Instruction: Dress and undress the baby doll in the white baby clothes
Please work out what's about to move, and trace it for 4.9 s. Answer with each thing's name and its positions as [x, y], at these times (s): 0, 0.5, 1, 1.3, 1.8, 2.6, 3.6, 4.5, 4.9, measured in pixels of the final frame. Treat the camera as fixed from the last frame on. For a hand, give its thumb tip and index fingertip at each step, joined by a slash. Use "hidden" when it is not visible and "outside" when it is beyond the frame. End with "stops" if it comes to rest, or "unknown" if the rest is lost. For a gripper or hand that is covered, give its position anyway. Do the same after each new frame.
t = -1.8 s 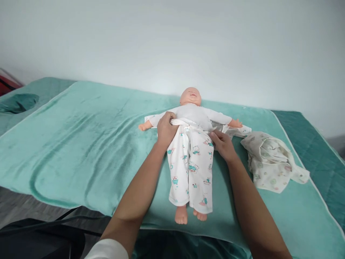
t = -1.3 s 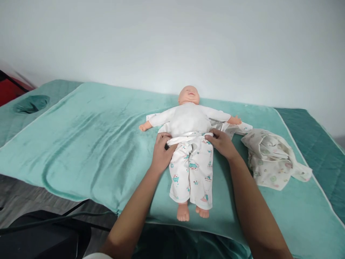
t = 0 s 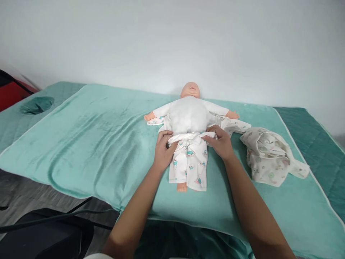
baby doll with white cloth body: [189, 119] [189, 119] [189, 119] [189, 119] [189, 119] [189, 119] hidden [188, 134] [193, 128]
white baby pants with teal print: [189, 158] [188, 159] [191, 158] [190, 164] [188, 169] [188, 204] hidden [152, 170] [151, 172]
left hand: [175, 141]/[175, 142] [174, 139]/[173, 138] [178, 156]/[173, 160] [179, 155]/[175, 156] [178, 174]/[171, 172] [168, 232]/[180, 204] unknown
right hand: [202, 136]/[207, 137] [199, 147]/[203, 146] [202, 147]/[204, 146] [201, 169]/[206, 167] [192, 202]/[199, 171] [198, 252]/[198, 213] unknown

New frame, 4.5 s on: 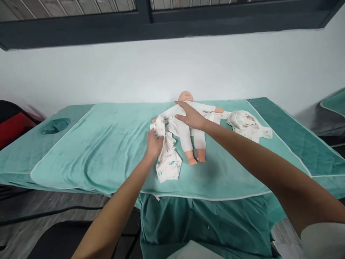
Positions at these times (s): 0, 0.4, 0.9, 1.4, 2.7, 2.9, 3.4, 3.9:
baby doll with white cloth body: [189, 123] [191, 122] [148, 114] [136, 117] stops
white baby pants with teal print: [167, 153] [166, 155] [166, 155] [166, 155] [192, 136] [188, 132] [122, 172] [51, 258]
white baby shirt with teal print: [213, 117] [213, 117] [213, 117] [213, 117] [204, 156] [196, 150] [141, 171] outside
left hand: [165, 136]/[161, 129] [185, 115]/[186, 118] [140, 109]/[145, 116] [125, 116]/[122, 117] [190, 128]/[188, 116] [182, 128]/[176, 113] [119, 174]/[100, 173] [72, 251]/[59, 249]
right hand: [176, 115]/[174, 103] [187, 100]/[193, 99] [148, 93]/[150, 93] [165, 99]/[168, 106] [191, 137]/[188, 129] [185, 134]/[180, 124] [173, 151]/[166, 147] [185, 146]/[182, 146]

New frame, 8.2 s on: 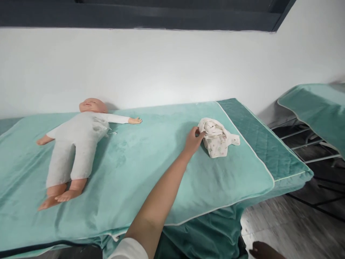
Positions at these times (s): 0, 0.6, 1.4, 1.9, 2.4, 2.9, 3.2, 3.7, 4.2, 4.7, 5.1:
cream baby shirt with pale print: [217, 141] [186, 151] [154, 158] [154, 159] [160, 146] [165, 146] [167, 155] [165, 155] [166, 142] [166, 140] [166, 139]
cream baby pants with pale print: [212, 128] [192, 132] [239, 152] [247, 157] [240, 155] [234, 153] stops
left hand: [204, 132]/[202, 133] [180, 125]/[182, 128] [142, 138]/[139, 133] [147, 140]/[146, 142] [126, 133]/[136, 128] [113, 136]/[115, 133] [130, 140]/[125, 137] [153, 142]/[149, 136] [155, 131]/[150, 123] [156, 126]/[150, 122] [157, 138]/[152, 131]

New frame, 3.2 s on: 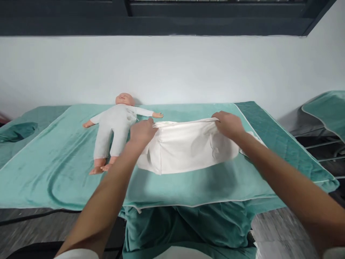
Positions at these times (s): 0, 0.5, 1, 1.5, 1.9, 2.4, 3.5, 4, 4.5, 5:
cream baby shirt with pale print: [187, 146] [183, 148] [184, 137] [184, 136] stops
left hand: [158, 129]/[153, 127] [174, 135]/[170, 129] [176, 125]/[171, 118] [176, 121]/[170, 117] [177, 131]/[172, 126] [176, 149]/[176, 146] [139, 129]/[137, 126] [139, 132]/[140, 127] [140, 133]/[144, 128] [159, 149]/[159, 153]
right hand: [219, 122]/[212, 119] [189, 134]/[193, 128] [191, 125]/[196, 117] [190, 122]/[193, 117] [191, 131]/[191, 125] [201, 146]/[204, 150] [224, 129]/[226, 133] [230, 122]/[233, 121] [192, 142]/[196, 147] [192, 143]/[198, 149]

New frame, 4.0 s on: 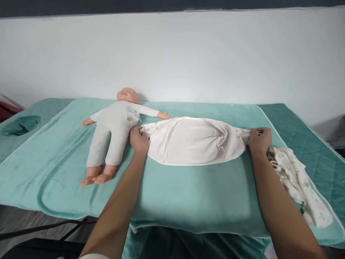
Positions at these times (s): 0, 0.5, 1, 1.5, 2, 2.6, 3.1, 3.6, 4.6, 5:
baby doll with white cloth body: [115, 123] [115, 123] [115, 123] [115, 123] [118, 123] [151, 121] [196, 133] [196, 133] [203, 135] [206, 136]
cream baby shirt with pale print: [193, 141] [195, 141] [194, 142] [192, 145] [192, 145] [192, 145] [192, 145] [192, 145] [175, 147] [173, 146]
left hand: [141, 134]/[143, 128] [142, 136]/[147, 130] [162, 159]/[162, 164] [135, 151]/[137, 157] [99, 124]/[106, 129] [136, 119]/[141, 119] [188, 132]/[186, 131] [181, 131]/[184, 135] [161, 127]/[161, 130] [155, 125]/[155, 128]
right hand: [254, 130]/[258, 130] [204, 155]/[208, 160] [203, 156]/[211, 163] [198, 139]/[201, 148] [127, 103]/[143, 99] [153, 93]/[165, 90] [198, 108]/[206, 103] [197, 104]/[198, 100] [164, 126]/[170, 123] [170, 128]/[177, 127]

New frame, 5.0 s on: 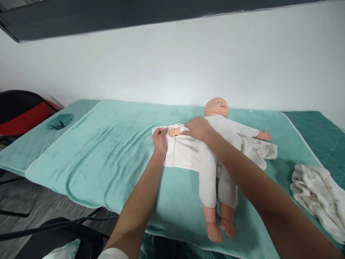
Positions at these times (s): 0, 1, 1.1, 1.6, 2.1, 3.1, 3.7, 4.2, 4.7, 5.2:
baby doll with white cloth body: [218, 144] [216, 144] [215, 143] [205, 144] [204, 145] [204, 146] [203, 146] [201, 145] stops
cream baby shirt with pale print: [183, 151] [188, 151] [188, 152] [181, 145] [192, 150] [191, 146] [185, 144] stops
left hand: [167, 128]/[167, 131] [180, 130]/[178, 132] [183, 127]/[182, 129] [191, 113]/[188, 116] [206, 122]/[204, 126] [178, 159]/[178, 165] [152, 141]/[152, 132] [162, 157]/[166, 149] [177, 167]/[177, 161] [176, 171]/[175, 170]
right hand: [181, 132]/[189, 131] [238, 131]/[234, 132] [237, 130]/[235, 132] [225, 136]/[223, 131] [220, 141]/[218, 133] [220, 142]/[218, 133] [219, 142]/[218, 133] [216, 142]/[215, 133] [214, 141]/[213, 131] [217, 142]/[220, 139]

